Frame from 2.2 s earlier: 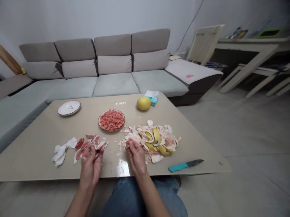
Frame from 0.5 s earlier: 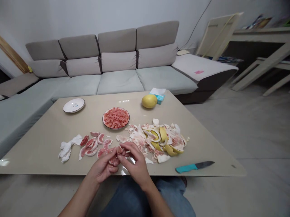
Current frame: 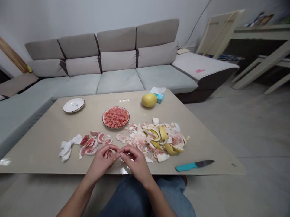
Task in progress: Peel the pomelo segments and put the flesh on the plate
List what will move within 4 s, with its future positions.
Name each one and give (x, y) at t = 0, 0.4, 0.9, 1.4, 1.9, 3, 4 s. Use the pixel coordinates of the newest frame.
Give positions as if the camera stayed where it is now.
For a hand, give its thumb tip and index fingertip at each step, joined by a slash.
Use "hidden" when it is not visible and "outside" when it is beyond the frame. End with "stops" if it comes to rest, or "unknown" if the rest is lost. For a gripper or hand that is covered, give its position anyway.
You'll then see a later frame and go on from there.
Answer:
pink pomelo segment: (113, 154) (112, 155) (112, 155) (110, 155) (111, 156) (110, 123) (106, 152)
left hand: (119, 152)/(119, 151) (119, 153)/(117, 154) (118, 152)/(117, 151) (118, 154)/(115, 151) (116, 155)/(114, 152) (116, 122)/(115, 123) (115, 150)/(116, 152)
right hand: (120, 152)/(119, 153) (120, 152)/(119, 155) (122, 150)/(120, 151) (121, 150)/(119, 151) (121, 153)/(119, 156) (126, 144)/(123, 147) (118, 151)/(117, 151)

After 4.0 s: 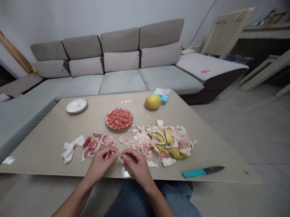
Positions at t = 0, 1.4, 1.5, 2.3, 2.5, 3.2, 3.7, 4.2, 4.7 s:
pink pomelo segment: (110, 156) (116, 155) (116, 156) (112, 151) (113, 152) (115, 163) (115, 166) (115, 164) (112, 160)
left hand: (119, 153)/(120, 155) (123, 153)/(123, 156) (124, 154)/(122, 159) (110, 146)/(113, 143) (112, 148)/(114, 145) (120, 166)/(118, 161) (119, 167)/(117, 165) (115, 163)/(114, 161) (112, 160)/(110, 155)
right hand: (122, 155)/(121, 155) (127, 133)/(127, 132) (125, 125)/(124, 124) (121, 152)/(118, 149) (117, 158)/(115, 154) (120, 162)/(120, 164) (121, 163)/(120, 164) (121, 160)/(120, 161) (118, 156)/(116, 159)

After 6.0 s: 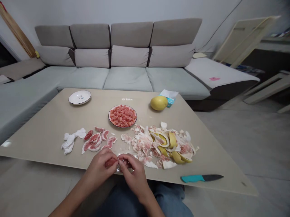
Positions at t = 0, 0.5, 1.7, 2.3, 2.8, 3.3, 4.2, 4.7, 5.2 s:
pink pomelo segment: (111, 162) (115, 162) (109, 158) (113, 159) (111, 151) (114, 151) (116, 156) (121, 160) (124, 165)
left hand: (116, 161)/(119, 162) (117, 160)/(119, 162) (117, 158)/(119, 161) (116, 151)/(118, 151) (114, 149)/(115, 146) (116, 152)/(115, 142) (117, 154)/(115, 150) (122, 158)/(121, 154) (125, 160)/(125, 160)
right hand: (120, 161)/(117, 159) (119, 161)/(118, 162) (118, 154)/(119, 159) (126, 119)/(127, 121) (127, 108)/(124, 108) (124, 148)/(122, 147) (128, 159)/(126, 164) (129, 161)/(126, 157) (131, 163)/(128, 166)

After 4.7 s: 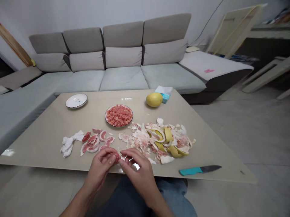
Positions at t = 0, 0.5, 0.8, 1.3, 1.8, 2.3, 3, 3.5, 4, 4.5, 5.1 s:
pink pomelo segment: (115, 157) (118, 162) (117, 165) (117, 164) (111, 158) (114, 160) (111, 161) (110, 125) (108, 115) (114, 148) (115, 152)
left hand: (116, 155)/(116, 152) (119, 158)/(119, 157) (117, 160)/(119, 159) (118, 159)/(119, 159) (119, 157)/(120, 151) (122, 160)/(124, 156) (116, 153)/(119, 155) (117, 123)/(117, 124) (114, 112)/(115, 112) (113, 147)/(116, 140) (118, 153)/(115, 143)
right hand: (122, 158)/(120, 154) (124, 160)/(122, 163) (125, 159)/(122, 163) (126, 159)/(121, 162) (127, 154)/(126, 157) (127, 158)/(124, 162) (141, 146)/(138, 146) (136, 146)/(135, 148) (135, 147)/(134, 150) (128, 150)/(125, 149) (136, 150)/(133, 156)

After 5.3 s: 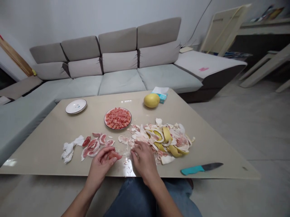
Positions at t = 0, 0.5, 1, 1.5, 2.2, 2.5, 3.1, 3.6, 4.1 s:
pink pomelo segment: (114, 156) (116, 157) (116, 161) (117, 163) (117, 161) (115, 161) (117, 164) (112, 160) (110, 159)
left hand: (117, 157)/(114, 149) (118, 160)/(117, 153) (119, 161)/(118, 156) (117, 161)/(118, 158) (116, 160)/(115, 156) (115, 161)/(115, 156) (118, 165)/(117, 160) (112, 161)/(112, 157) (109, 160)/(109, 155)
right hand: (132, 151)/(132, 155) (121, 160)/(120, 158) (121, 159)/(120, 161) (122, 159)/(121, 163) (122, 156)/(119, 158) (124, 155)/(120, 157) (127, 152)/(124, 152) (126, 151)/(122, 150) (116, 159)/(114, 157)

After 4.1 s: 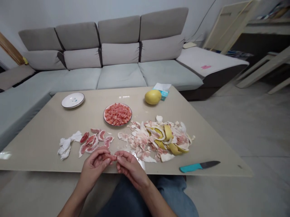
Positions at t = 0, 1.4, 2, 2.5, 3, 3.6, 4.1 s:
pink pomelo segment: (111, 158) (106, 157) (106, 161) (106, 161) (103, 154) (100, 147) (110, 154)
left hand: (110, 159)/(109, 153) (105, 155)/(106, 150) (115, 166)/(114, 169) (109, 158)/(113, 161) (104, 154)/(106, 151) (101, 147)/(102, 145) (109, 151)/(111, 148)
right hand: (117, 158)/(115, 155) (115, 160)/(115, 163) (114, 167)/(116, 171) (119, 115)/(116, 116) (115, 106)/(116, 103) (114, 113)/(111, 112) (114, 150)/(113, 155)

